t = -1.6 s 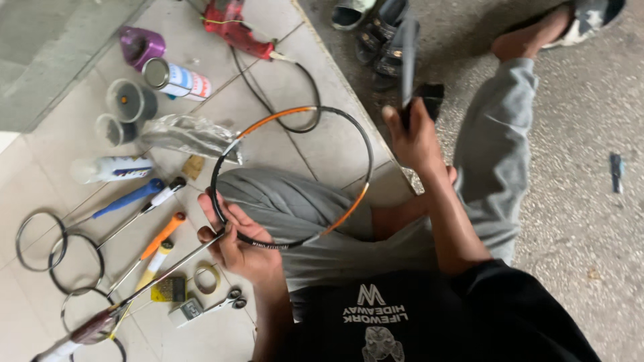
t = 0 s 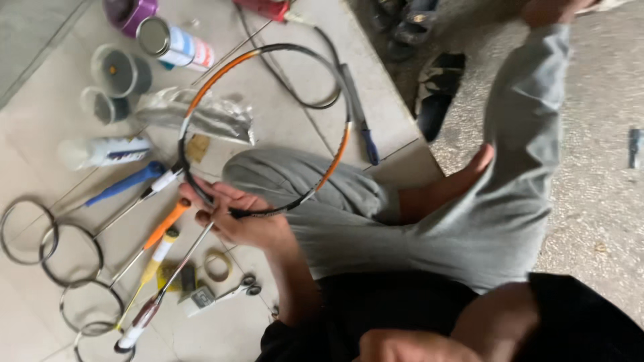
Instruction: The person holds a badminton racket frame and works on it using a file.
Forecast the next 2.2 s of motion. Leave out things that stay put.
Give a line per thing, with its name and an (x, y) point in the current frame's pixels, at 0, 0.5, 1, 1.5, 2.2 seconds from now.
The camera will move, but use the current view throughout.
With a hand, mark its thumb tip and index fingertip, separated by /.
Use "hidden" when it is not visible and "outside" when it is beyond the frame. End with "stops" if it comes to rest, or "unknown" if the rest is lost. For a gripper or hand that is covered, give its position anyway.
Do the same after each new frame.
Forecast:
orange and black badminton racket frame: (214, 218) (222, 228) (233, 221) (216, 210) (249, 193)
small brown sandpaper piece: (197, 149) (197, 149) (197, 149) (197, 149) (174, 151)
left hand: (218, 196)/(211, 208) (232, 195)/(223, 211) (231, 208)/(225, 225) (207, 226)/(237, 218) (184, 161)/(182, 157)

